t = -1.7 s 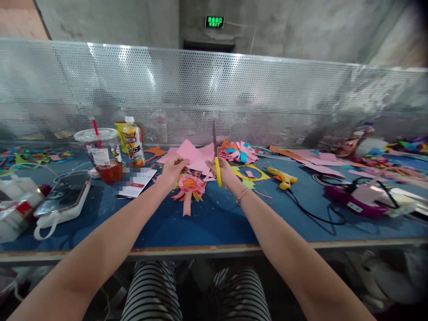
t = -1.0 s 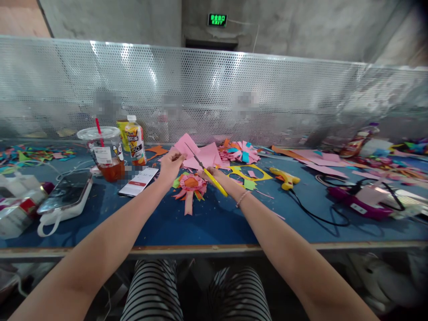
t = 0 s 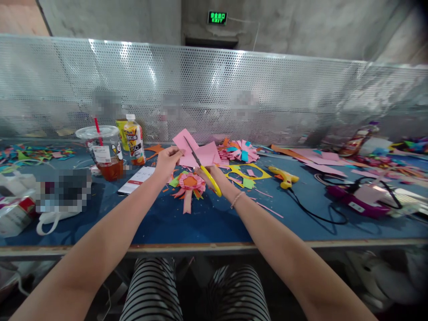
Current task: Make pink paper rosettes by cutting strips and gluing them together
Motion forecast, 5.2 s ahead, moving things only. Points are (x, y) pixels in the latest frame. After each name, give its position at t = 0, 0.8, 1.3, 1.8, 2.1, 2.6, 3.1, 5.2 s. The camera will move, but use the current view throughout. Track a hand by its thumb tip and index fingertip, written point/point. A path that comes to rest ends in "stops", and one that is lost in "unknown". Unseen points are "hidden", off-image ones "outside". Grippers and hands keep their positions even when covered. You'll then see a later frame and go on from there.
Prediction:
yellow-handled scissors: (202, 167) (202, 168) (201, 167) (203, 166) (201, 166) (202, 166) (204, 165) (215, 177)
yellow hot glue gun: (285, 176) (285, 176) (285, 176) (285, 176) (285, 176) (285, 176) (285, 176) (254, 144)
small pink paper sheet: (187, 144) (189, 146) (187, 147) (191, 149) (190, 149) (194, 151) (197, 153) hidden
pink paper strip: hidden hidden hidden hidden hidden (189, 155) (191, 156) (193, 166)
left hand: (185, 151)/(182, 155) (186, 154)/(184, 158) (186, 150)/(183, 156) (188, 153)/(186, 159) (188, 152)/(186, 159) (191, 156)/(187, 162) (194, 159)/(189, 165) (193, 167)/(190, 167)
right hand: (194, 170)/(203, 179) (195, 169)/(203, 179) (192, 170)/(201, 179) (193, 168)/(203, 179) (193, 166)/(200, 180) (193, 167)/(201, 179) (196, 164)/(201, 178) (243, 153)/(251, 153)

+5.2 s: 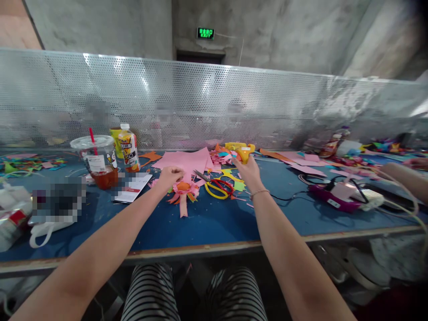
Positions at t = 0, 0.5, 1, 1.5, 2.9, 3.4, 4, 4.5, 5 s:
yellow hot glue gun: (241, 150) (217, 157) (214, 158) (213, 159) hidden hidden (217, 157) (217, 158) hidden
right hand: (233, 158)/(240, 157) (216, 166)/(225, 158) (215, 166)/(221, 160) (216, 167)/(221, 161) unknown

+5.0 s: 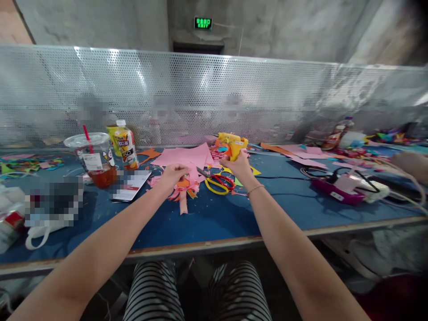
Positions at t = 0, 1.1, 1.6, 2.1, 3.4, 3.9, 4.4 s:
yellow hot glue gun: hidden (227, 151) (236, 148) (221, 153) (215, 154) (214, 156) (223, 169)

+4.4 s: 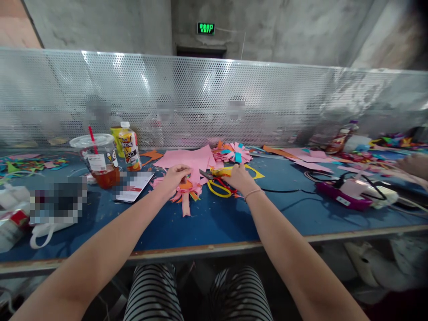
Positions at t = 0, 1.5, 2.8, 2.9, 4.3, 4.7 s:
yellow hot glue gun: (225, 172) (234, 178) stops
pink paper strip: (193, 169) (196, 169) (196, 168) (196, 168) (185, 160) (184, 160)
left hand: (193, 170)/(191, 170) (196, 172)/(193, 170) (198, 170)/(195, 171) (197, 170)/(194, 171) (184, 164)/(183, 165) (183, 163)/(182, 164)
right hand: (222, 176)/(226, 171) (199, 167)/(204, 171) (199, 167)/(203, 168) (199, 167)/(203, 168) (201, 187)/(199, 189) unknown

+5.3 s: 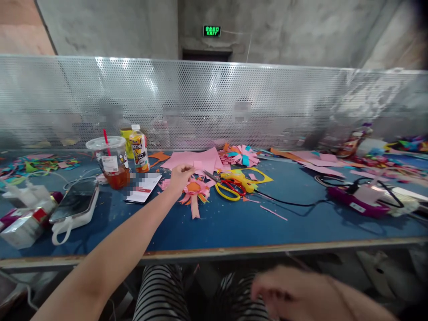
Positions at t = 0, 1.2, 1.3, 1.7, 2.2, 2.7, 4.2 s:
yellow hot glue gun: (241, 180) (237, 157) (239, 154) (226, 160) (226, 160) (226, 160) (246, 179)
pink paper strip: (197, 166) (198, 167) (198, 167) (202, 171) (202, 171) (201, 171) (208, 174)
left hand: (195, 169)/(194, 170) (196, 170)/(193, 171) (197, 171)/(194, 172) (201, 174)/(199, 176) (200, 174)/(199, 175) (198, 172)/(196, 173) (205, 177)/(202, 176)

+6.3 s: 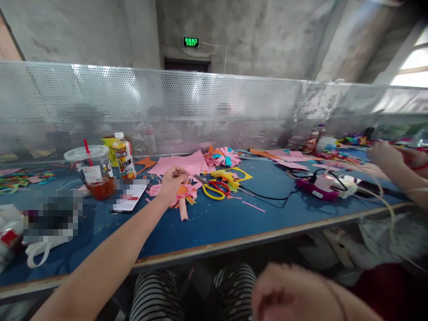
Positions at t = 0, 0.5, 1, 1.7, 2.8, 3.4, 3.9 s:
pink paper strip: (189, 171) (187, 170) (185, 170) (189, 173) (204, 172) (204, 167) (195, 172)
pink rosette with orange center: (181, 191) (181, 191) (181, 191) (181, 191) (183, 193) (187, 186) (192, 185)
left hand: (189, 174)/(185, 173) (186, 173)/(181, 172) (184, 172)/(179, 171) (188, 174)/(183, 173) (182, 191)/(182, 181) (182, 183)/(183, 169) (190, 185)/(188, 171)

